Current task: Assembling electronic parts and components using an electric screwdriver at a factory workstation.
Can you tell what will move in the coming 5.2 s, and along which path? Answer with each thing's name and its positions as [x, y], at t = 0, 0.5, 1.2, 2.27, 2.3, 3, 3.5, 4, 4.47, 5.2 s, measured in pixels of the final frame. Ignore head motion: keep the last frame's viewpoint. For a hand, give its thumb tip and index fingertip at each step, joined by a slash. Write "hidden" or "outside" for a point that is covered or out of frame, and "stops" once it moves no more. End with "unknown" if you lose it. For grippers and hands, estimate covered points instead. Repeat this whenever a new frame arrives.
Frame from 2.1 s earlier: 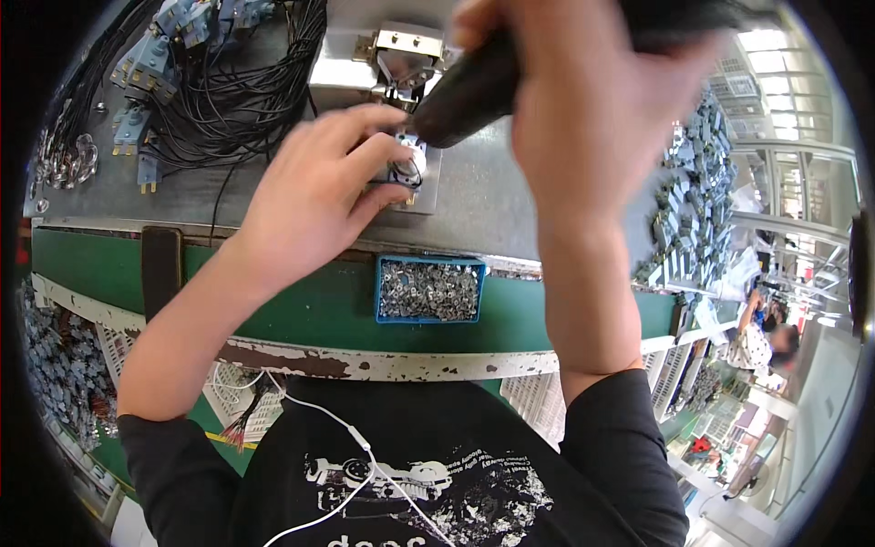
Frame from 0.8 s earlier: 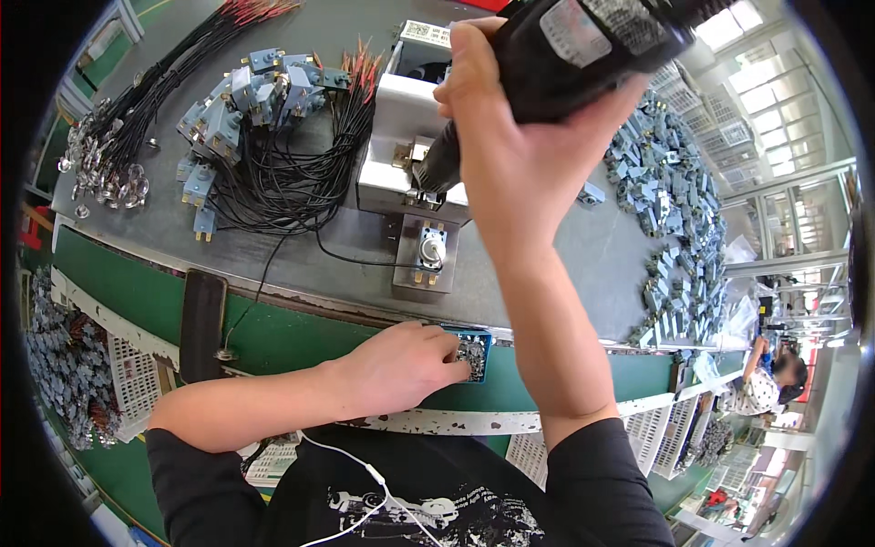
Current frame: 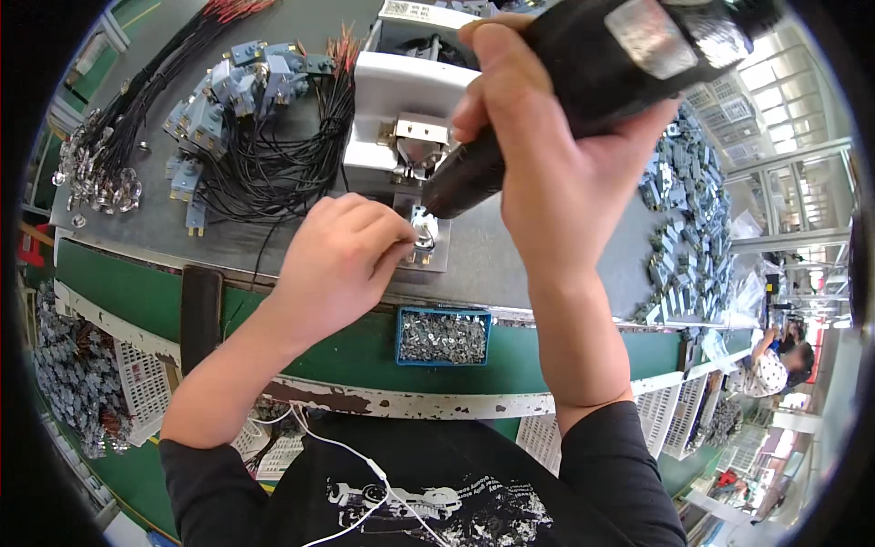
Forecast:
black electric screwdriver: [581, 82] [603, 162] [556, 149] [585, 108] [593, 101] stops
blue switch with attached black wire: [422, 232] [422, 232] [413, 236] [411, 221] [392, 188] hidden hidden hidden hidden hidden
blue switch housing: [587, 159] [587, 159] [587, 159] [587, 159] [587, 159] [576, 199] [427, 240] [426, 230] stops
black wire with round metal cap: [226, 346] [226, 346] [226, 346] [226, 346] [226, 346] [226, 346] [352, 408] [458, 366] [499, 290] [485, 250]
left hand: [404, 255]/[402, 246] [415, 255]/[410, 231] [419, 256]/[424, 217] [406, 248]/[417, 216] [372, 202]/[378, 168] [241, 281]/[224, 274] [325, 342]/[336, 307] [397, 311]/[411, 292] [400, 286]/[435, 265] [413, 292]/[409, 280]
right hand: [397, 53]/[524, 9] [502, 139]/[535, 96] [440, 167]/[457, 98] [581, 115]/[681, 78] [625, 132]/[707, 104] [569, 216]/[570, 178] [423, 254]/[415, 231] [451, 342]/[442, 282] [477, 287]/[487, 260] [490, 254]/[469, 223]

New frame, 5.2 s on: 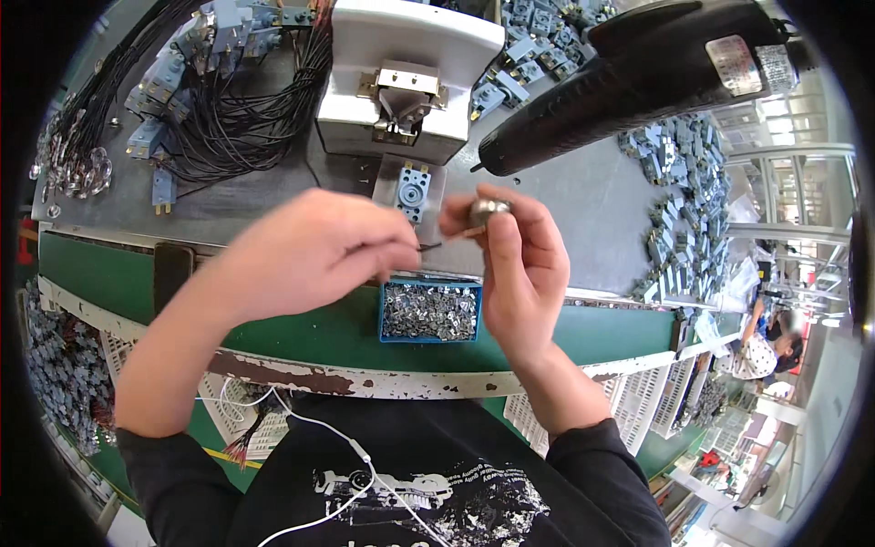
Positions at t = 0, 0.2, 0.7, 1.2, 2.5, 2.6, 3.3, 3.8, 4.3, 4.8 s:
black electric screwdriver: [636, 85] [636, 85] [636, 85] [636, 85] [653, 74] [626, 51] [594, 36] [605, 62] [578, 57] [561, 65]
black wire with round metal cap: [487, 213] [455, 240] [442, 296] [417, 273] [418, 201] stops
left hand: [399, 262]/[396, 248] [381, 269]/[389, 251] [375, 275]/[388, 262] [373, 303]/[388, 306] [394, 221]/[397, 203] [395, 223]/[398, 205] [401, 223]/[405, 204] [395, 224]/[399, 203] [396, 225]/[400, 205] [405, 222]/[407, 201]
right hand: [488, 220]/[464, 185] [465, 231]/[434, 223] [433, 322]/[414, 271] [421, 285]/[397, 255] [672, 8]/[718, 21] outside outside outside [474, 11]/outside [456, 22]/[480, 5]

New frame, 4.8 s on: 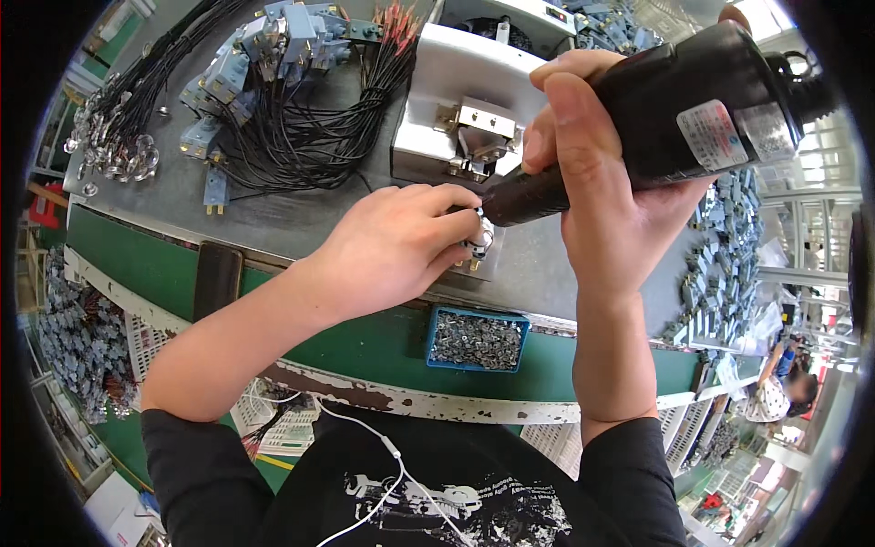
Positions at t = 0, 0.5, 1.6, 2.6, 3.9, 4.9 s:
black electric screwdriver: [636, 130] [671, 115] [701, 183] [664, 201] [742, 93] [694, 156]
left hand: [460, 254]/[464, 234] [435, 352]/[438, 346] [452, 281]/[463, 274] [461, 253]/[468, 222] [462, 265]/[462, 252] [464, 263]/[466, 241]
right hand: [554, 83]/[576, 66] [726, 20]/outside [682, 135]/[718, 87] [620, 147]/[669, 86] unknown

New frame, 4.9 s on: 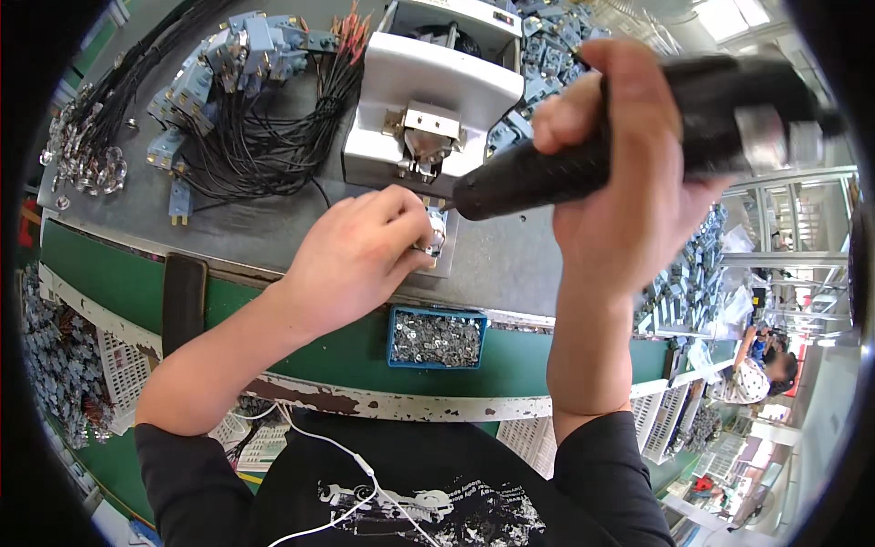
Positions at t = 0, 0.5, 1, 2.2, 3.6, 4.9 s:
black electric screwdriver: [636, 144] [626, 210] [607, 176] [629, 208] [639, 181] [652, 159]
blue switch housing: [433, 232] [427, 237] [423, 239] [427, 239] [423, 254] [151, 255]
black wire with round metal cap: [432, 238] [427, 237] [422, 239] [427, 241] [422, 257] hidden
bundle of black wires with blue switches: [253, 120] [253, 120] [253, 120] [253, 120] [253, 120] [214, 111]
left hand: [420, 264]/[419, 242] [421, 261]/[427, 220] [422, 255]/[429, 217] [416, 265]/[431, 231] [407, 278]/[428, 248] [166, 288]/[133, 226]
right hand: [622, 72]/[603, 54] [614, 149]/[576, 120] [476, 164]/[508, 115] [693, 156]/[596, 96] [636, 126]/[713, 64] [272, 102]/[283, 88]

